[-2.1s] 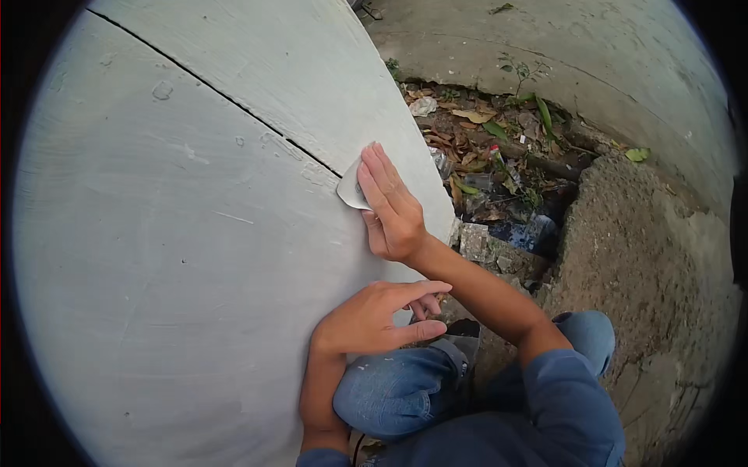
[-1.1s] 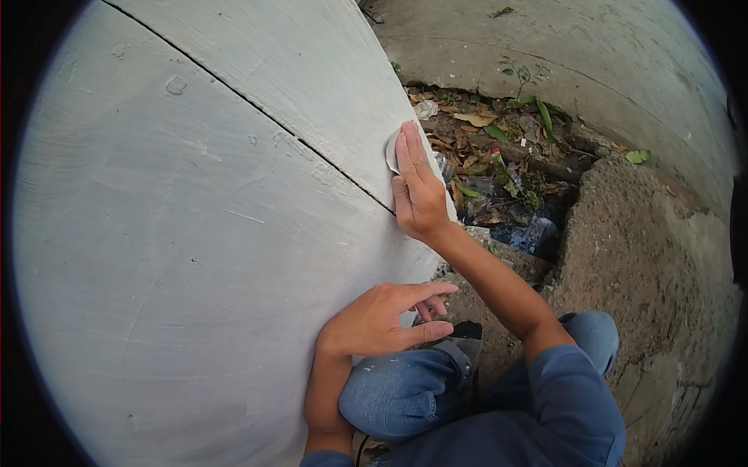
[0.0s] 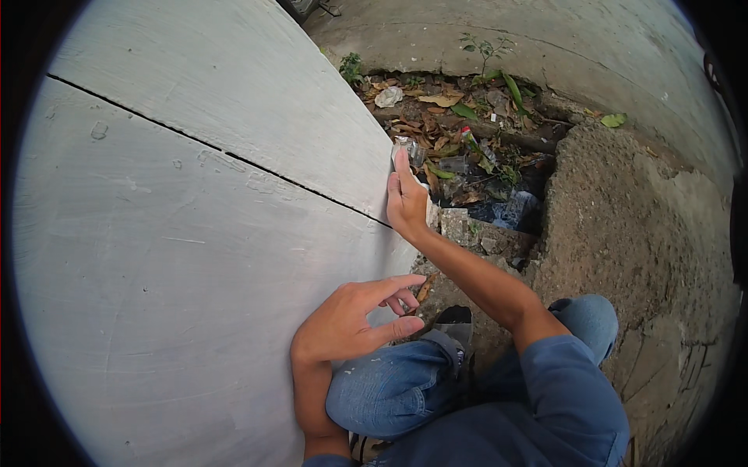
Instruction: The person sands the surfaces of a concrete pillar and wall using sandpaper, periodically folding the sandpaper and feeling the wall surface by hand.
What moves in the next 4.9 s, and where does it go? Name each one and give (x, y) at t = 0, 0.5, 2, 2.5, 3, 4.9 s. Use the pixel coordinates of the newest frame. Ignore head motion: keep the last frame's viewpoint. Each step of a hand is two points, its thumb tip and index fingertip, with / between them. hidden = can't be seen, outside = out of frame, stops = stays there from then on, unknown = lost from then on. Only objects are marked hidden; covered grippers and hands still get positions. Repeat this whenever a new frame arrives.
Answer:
folded sandpaper piece: (399, 153) (401, 157) (414, 192) (405, 183) (401, 179) (425, 196)
left hand: (423, 328)/(422, 279) (420, 332)/(422, 280) (393, 318)/(409, 279) (406, 317)/(415, 272) (419, 302)/(420, 262) (422, 306)/(426, 269)
right hand: (391, 178)/(400, 147) (396, 175)/(404, 157) (410, 202)/(416, 185) (404, 198)/(410, 179) (400, 202)/(407, 180) (417, 206)/(423, 191)

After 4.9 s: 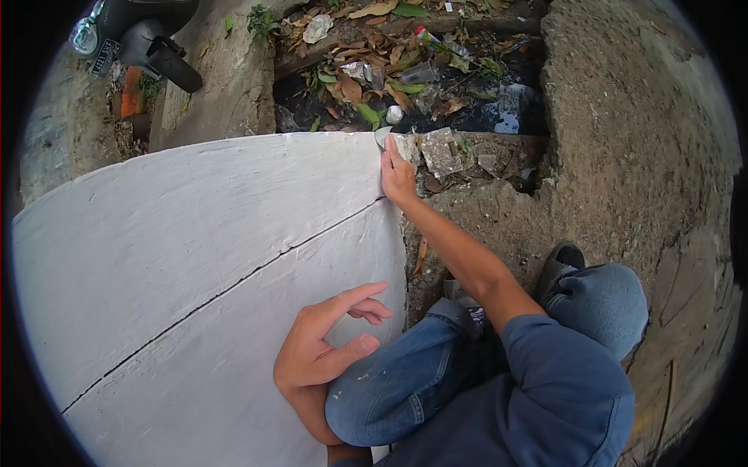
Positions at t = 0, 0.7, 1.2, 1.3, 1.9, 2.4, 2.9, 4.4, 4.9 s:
folded sandpaper piece: (383, 138) (385, 136) (359, 145) (360, 144) (359, 123) (351, 141) (366, 87) (640, 24) (612, 34)
right hand: (378, 154)/(380, 132) (383, 153)/(386, 135) (362, 166)/(366, 141) (362, 166)/(368, 141) (361, 140)/(361, 125) (356, 157)/(353, 148) (386, 76)/(400, 102) (662, 28)/(643, 16) (658, 27)/(637, 33)

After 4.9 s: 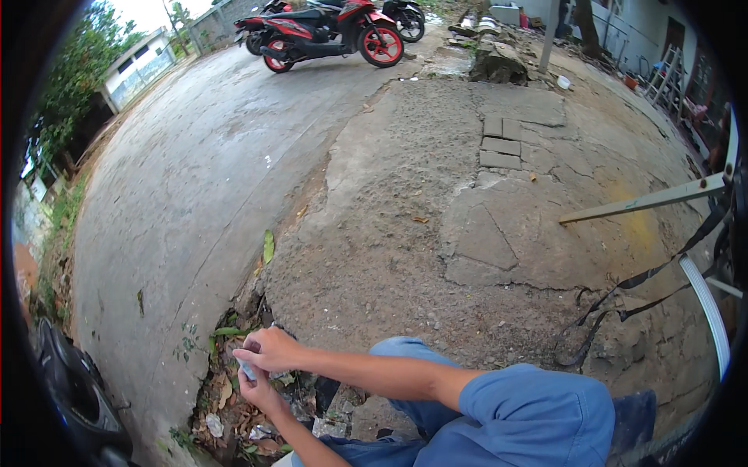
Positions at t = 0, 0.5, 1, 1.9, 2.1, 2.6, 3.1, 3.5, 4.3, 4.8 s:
folded sandpaper piece: (248, 364) (255, 364) (251, 380) (293, 272) (371, 233) (626, 80) outside hidden hidden hidden
left hand: (249, 362)/(249, 358) (261, 363)/(250, 359) (247, 377)/(235, 371) (278, 297)/(275, 291) (362, 222)/(361, 231) (609, 73)/(601, 96) outside/(580, 2) unknown
right hand: (238, 356)/(248, 349) (246, 366)/(250, 344) (255, 384)/(261, 374) (283, 281)/(285, 268) (357, 245)/(377, 227) (628, 63)/(631, 53) outside unknown

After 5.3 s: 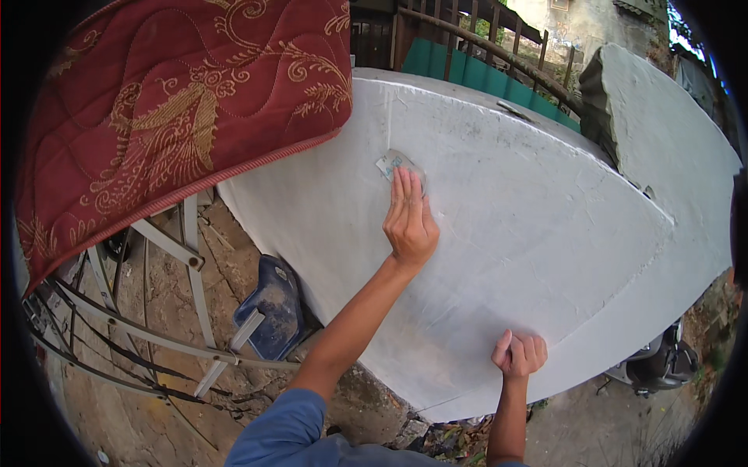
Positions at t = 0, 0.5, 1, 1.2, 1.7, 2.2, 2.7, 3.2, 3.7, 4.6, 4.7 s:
folded sandpaper piece: (397, 169) (393, 120) (396, 124) (392, 110) (395, 97) (447, 173) (467, 310) (552, 227) (465, 225) (365, 223) (375, 222)
left hand: (423, 197)/(415, 174) (419, 146)/(414, 121) (419, 154)/(421, 130) (415, 139)/(416, 115) (425, 124)/(425, 99) (436, 215)/(444, 201) (454, 292)/(461, 290) (459, 283)/(468, 284) (429, 294)/(431, 290) (373, 243)/(360, 228) (388, 240)/(373, 222)
right hand: (513, 332)/(512, 343) (521, 331)/(517, 344) (521, 324)/(518, 343) (520, 322)/(518, 342) (518, 324)/(517, 347) (513, 321)/(516, 343) (465, 329)/(480, 293) (574, 265)/(562, 228) unknown

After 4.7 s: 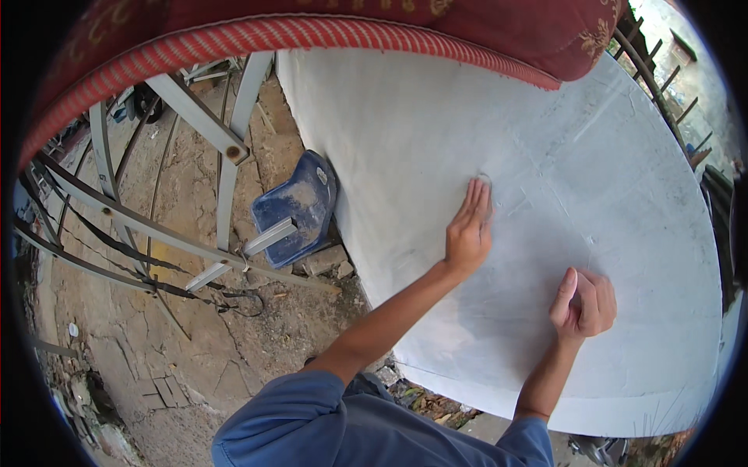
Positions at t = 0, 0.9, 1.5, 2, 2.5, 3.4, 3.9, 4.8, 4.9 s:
folded sandpaper piece: (483, 182) (443, 85) (529, 100) (401, 297) (421, 357) outside (508, 457) (446, 447) (435, 460)
left hand: (488, 209)/(482, 182) (447, 95)/(438, 77) (530, 143)/(543, 109) (394, 302)/(401, 286) (413, 353)/(415, 350) (458, 465)/(459, 463) (586, 406)/(609, 395) (560, 399)/(577, 385) (552, 406)/(567, 388)
right hand: (578, 266)/(576, 275) (574, 265)/(574, 279) (563, 272)/(565, 286) (555, 260)/(569, 288) (424, 370)/(443, 353) outside (506, 458)/(519, 450) (447, 449)/(454, 438) (435, 463)/(440, 452)

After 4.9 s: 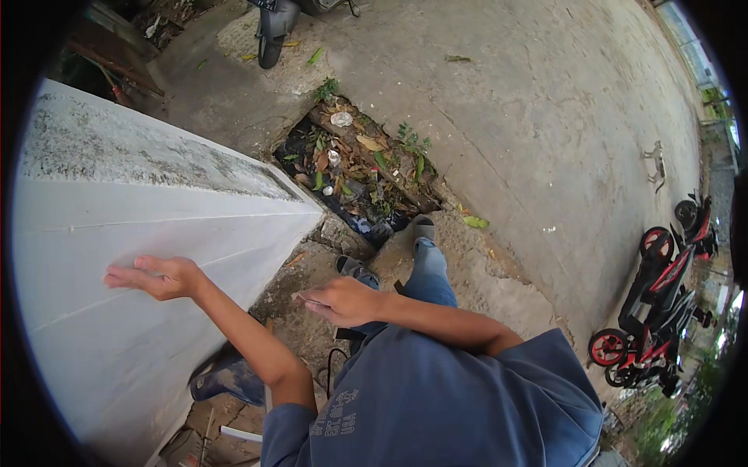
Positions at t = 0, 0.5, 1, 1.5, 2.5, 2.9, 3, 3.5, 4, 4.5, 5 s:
folded sandpaper piece: (311, 300) (451, 225) (478, 180) (507, 107) (420, 26) (359, 26) (359, 34) (264, 23) hidden hidden hidden
left hand: (138, 264)/(112, 272) (423, 211)/(439, 205) (480, 172)/(480, 171) (517, 117)/(507, 119) (429, 35)/(412, 31) (367, 34)/(339, 41) (367, 40)/(337, 49) (280, 57)/(252, 92) (76, 174)/(48, 207) (74, 177)/(47, 207) unknown
right hand: (311, 306)/(300, 294) (460, 213)/(449, 212) (482, 175)/(477, 169) (513, 103)/(505, 95) (435, 27)/(412, 23) (369, 21)/(345, 23) (367, 27)/(345, 34) (276, 15)/(251, 31) unknown

